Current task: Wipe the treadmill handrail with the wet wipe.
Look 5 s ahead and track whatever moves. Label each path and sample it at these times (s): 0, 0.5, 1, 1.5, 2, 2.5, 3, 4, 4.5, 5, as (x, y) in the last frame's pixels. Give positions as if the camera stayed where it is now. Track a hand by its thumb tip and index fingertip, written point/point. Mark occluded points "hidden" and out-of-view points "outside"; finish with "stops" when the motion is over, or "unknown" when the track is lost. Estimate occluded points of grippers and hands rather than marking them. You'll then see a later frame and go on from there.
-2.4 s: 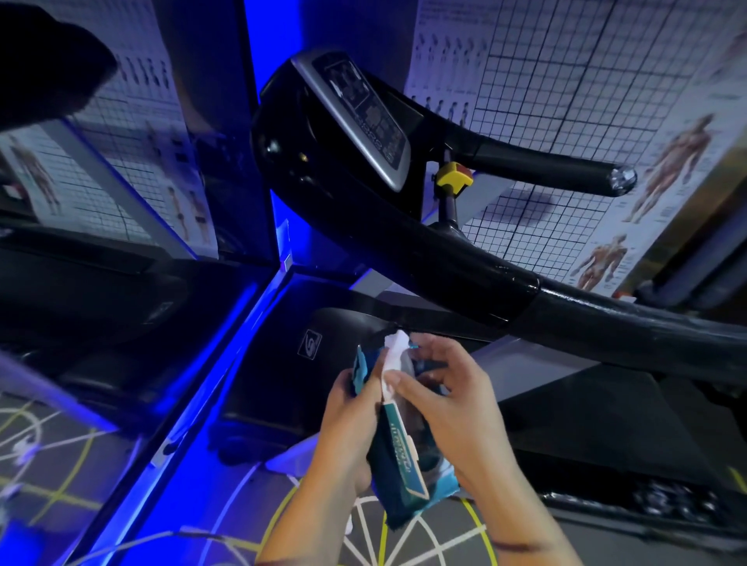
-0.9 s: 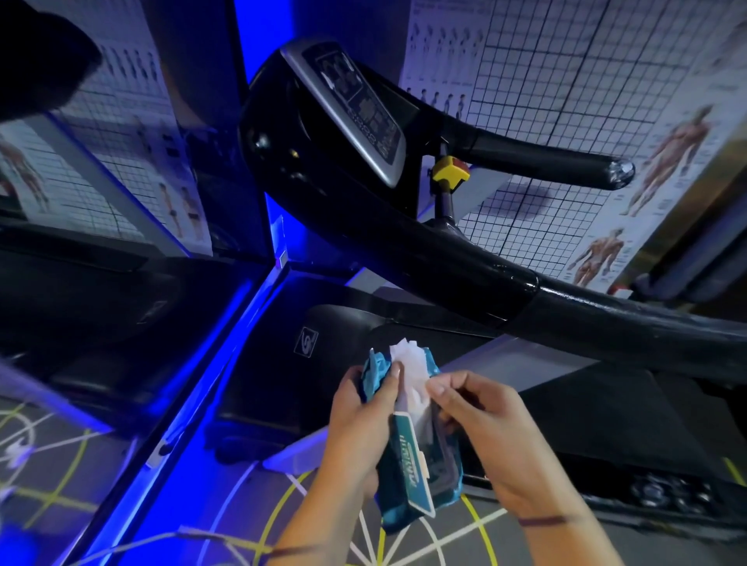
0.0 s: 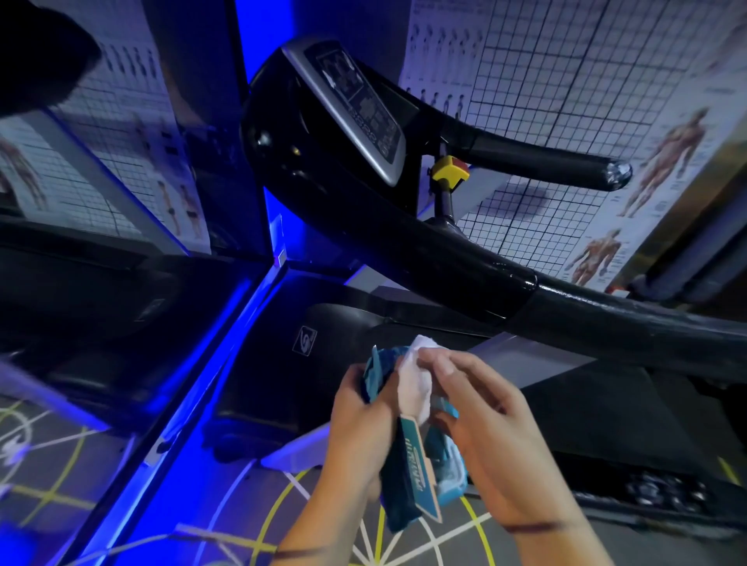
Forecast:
teal wet wipe pack: (411, 443) (418, 456) (429, 459) (424, 452) (409, 454) (411, 435) (425, 439) (425, 449) (401, 435) (387, 423)
white wet wipe: (414, 373) (418, 369) (455, 376) (436, 374) (458, 378) (513, 365) (464, 383) (506, 385) (526, 385) (457, 417)
left hand: (425, 360)/(403, 365) (429, 372)/(408, 372) (428, 370)/(415, 368) (420, 373)/(412, 369) (424, 385)/(401, 375) (398, 381)/(386, 369) (410, 373)/(397, 370) (417, 378)/(399, 373) (376, 371)/(367, 370) (366, 366)/(358, 359)
right hand: (437, 368)/(417, 365) (429, 394)/(438, 350) (500, 353)/(520, 326) (450, 393)/(443, 345) (485, 353)/(480, 355) (616, 356)/(615, 351) (497, 366)/(482, 366) unknown

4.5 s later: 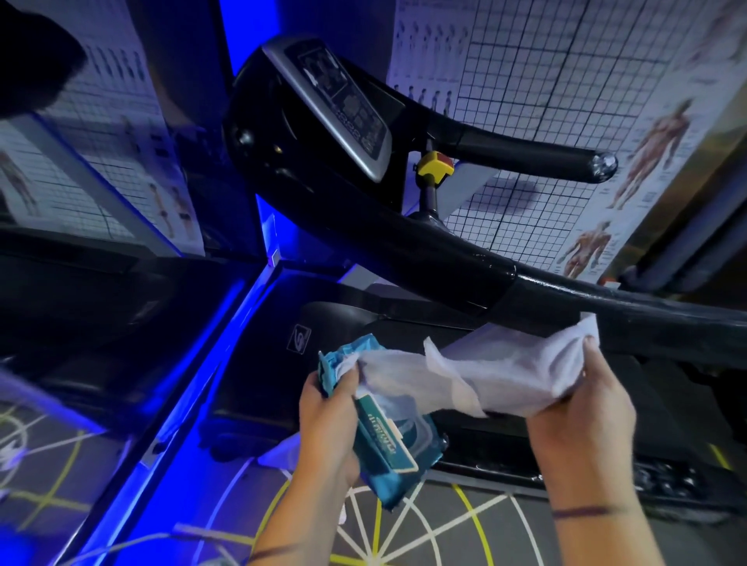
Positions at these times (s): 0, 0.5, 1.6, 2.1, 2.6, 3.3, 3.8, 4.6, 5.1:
teal wet wipe pack: (382, 422) (368, 411) (422, 445) (479, 425) (467, 401) (500, 401) (530, 383) (561, 379) (602, 380)
white wet wipe: (502, 371) (433, 403) (458, 421) (572, 385) (645, 381) (582, 308) (581, 296) (643, 324) (656, 320)
left hand: (357, 361)/(349, 361) (347, 357)/(340, 350) (409, 382)/(412, 393) (445, 387)/(458, 395) (456, 375)/(469, 377) (485, 376)/(484, 378) (527, 361)/(519, 361) (563, 359)/(546, 356) (606, 362)/(595, 362)
right hand: (588, 341)/(573, 322) (432, 366)/(418, 379) (484, 391)/(462, 381) (586, 380)/(574, 401) (692, 376)/(688, 379) (564, 321)/(560, 323) (542, 305)/(557, 272) (614, 339)/(629, 305) (633, 335)/(636, 307)

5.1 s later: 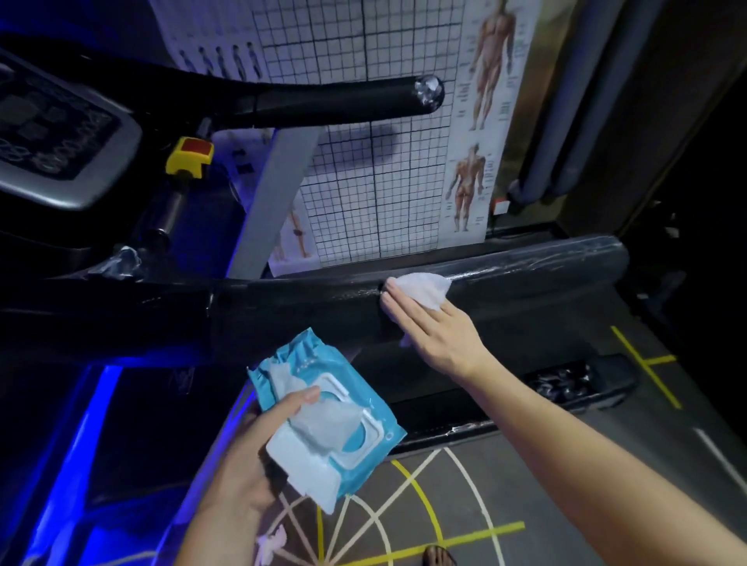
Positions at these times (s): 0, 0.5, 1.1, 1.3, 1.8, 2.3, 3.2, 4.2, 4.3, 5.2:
teal wet wipe pack: (327, 418) (427, 382) (487, 362) (499, 363) (499, 366) (495, 369) (450, 378) outside outside (25, 554)
white wet wipe: (420, 295) (523, 278) (596, 260) (651, 256) (604, 305) (593, 284) (620, 255) (130, 376) (115, 341) (247, 282)
left hand: (322, 397)/(328, 390) (438, 376)/(417, 360) (500, 348)/(467, 333) (509, 348)/(474, 332) (514, 355)/(476, 337) (509, 357)/(470, 340) (456, 364)/(440, 355) outside/(3, 505) outside (3, 537)/(45, 497)
right hand: (407, 317)/(390, 290) (506, 295)/(499, 267) (589, 268)/(585, 245) (621, 255)/(617, 264) (640, 293)/(636, 299) (594, 295)/(591, 280) (616, 277)/(617, 257) (135, 394)/(113, 368) (127, 366)/(101, 336) (260, 316)/(250, 291)

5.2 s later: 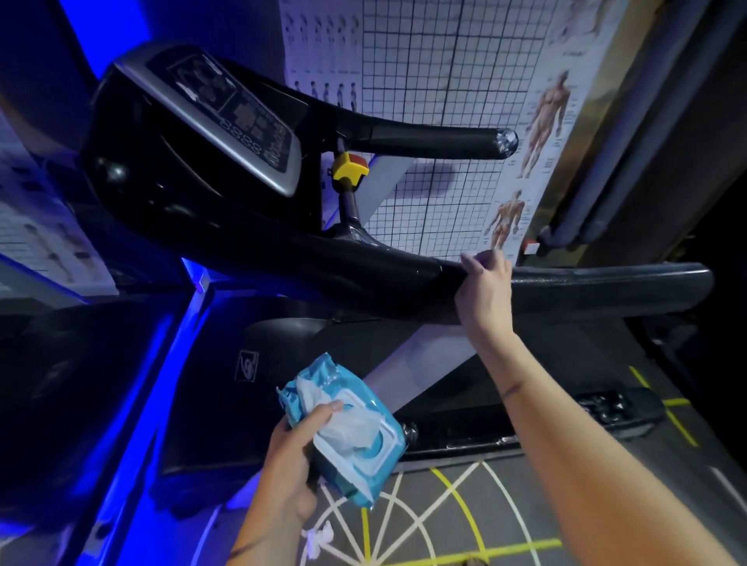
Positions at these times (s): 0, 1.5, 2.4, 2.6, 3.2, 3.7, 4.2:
teal wet wipe pack: (343, 428) (695, 381) outside outside outside (678, 195) (608, 169)
white wet wipe: (470, 260) outside outside outside outside (705, 189) (621, 166)
left hand: (343, 409)/(335, 396) (716, 363)/(654, 360) outside outside outside/(736, 233) (682, 184)/(665, 183) (606, 157)/(600, 158)
right hand: (482, 285)/(468, 268) outside outside outside outside (705, 188)/(702, 186) (617, 168)/(621, 163)

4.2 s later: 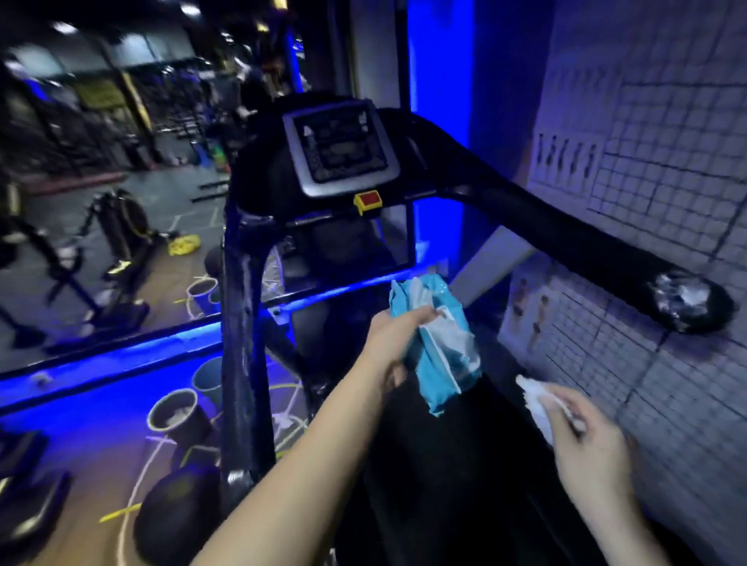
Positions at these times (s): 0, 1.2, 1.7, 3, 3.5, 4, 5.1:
teal wet wipe pack: (435, 341) (228, 229) (228, 211) hidden hidden (263, 236) (266, 231)
white wet wipe: (544, 405) (305, 194) (279, 196) (265, 217) (259, 195) (273, 220) (269, 217)
left hand: (434, 318)/(433, 314) (212, 219)/(221, 220) (216, 214)/(222, 198) unknown
right hand: (543, 403)/(530, 391) (309, 192)/(297, 185) (285, 201)/(275, 189) (276, 218)/(267, 216) (262, 193)/(262, 189) (280, 222)/(272, 215) (279, 217)/(266, 214)

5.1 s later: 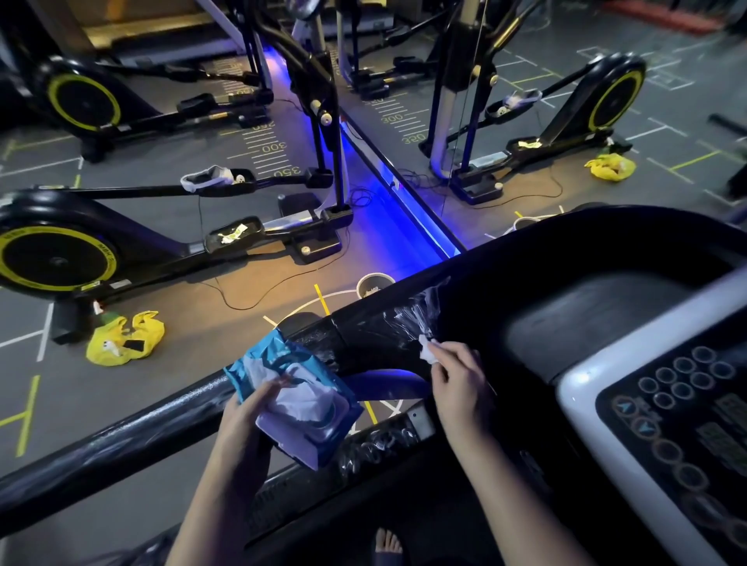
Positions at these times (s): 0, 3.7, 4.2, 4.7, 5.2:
teal wet wipe pack: (293, 397) hidden hidden (298, 380) (301, 384)
white wet wipe: (427, 349) (456, 276) (415, 297) (470, 262) (410, 311)
right hand: (442, 364)/(430, 341) (471, 283)/(465, 267) (422, 302)/(418, 295) (479, 266)/(480, 257) (418, 309)/(419, 312)

